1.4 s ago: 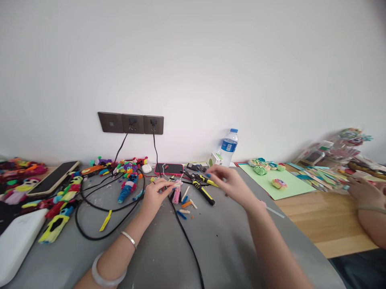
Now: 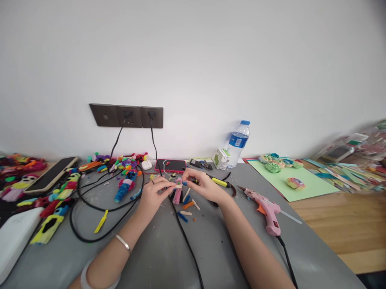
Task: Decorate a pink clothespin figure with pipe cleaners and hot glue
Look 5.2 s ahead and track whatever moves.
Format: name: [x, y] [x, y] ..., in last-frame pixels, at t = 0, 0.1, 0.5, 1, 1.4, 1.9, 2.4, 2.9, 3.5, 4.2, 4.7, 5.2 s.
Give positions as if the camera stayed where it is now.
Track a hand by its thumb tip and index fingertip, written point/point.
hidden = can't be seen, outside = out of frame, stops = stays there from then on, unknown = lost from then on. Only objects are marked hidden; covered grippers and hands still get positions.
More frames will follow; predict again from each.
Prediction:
short cream pipe cleaner piece: [179, 185] [179, 185] [179, 185] [179, 185] [177, 182] [173, 179] stops
left hand: [174, 186]/[177, 186] [174, 186]/[177, 186] [173, 185]/[175, 186] [173, 185]/[175, 187] [171, 184]/[173, 185] [167, 181]/[170, 182] [166, 181]/[169, 181] [165, 181]/[169, 181] [168, 182]/[170, 183] stops
right hand: [184, 181]/[183, 184] [184, 180]/[183, 184] [184, 181]/[183, 184] [184, 180]/[183, 184] [185, 174]/[184, 177] [191, 169]/[184, 174] [181, 177]/[180, 181] [199, 167]/[192, 162] [194, 168]/[192, 181] [185, 177]/[178, 178] [182, 178]/[178, 181] [181, 178]/[179, 181]

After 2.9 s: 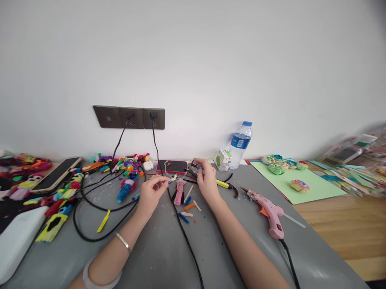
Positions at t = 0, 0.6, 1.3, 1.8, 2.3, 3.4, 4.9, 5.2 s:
right hand: [200, 168]/[193, 163] [195, 169]/[193, 182] [186, 178]/[179, 179] [183, 179]/[179, 181] [182, 179]/[180, 182] stops

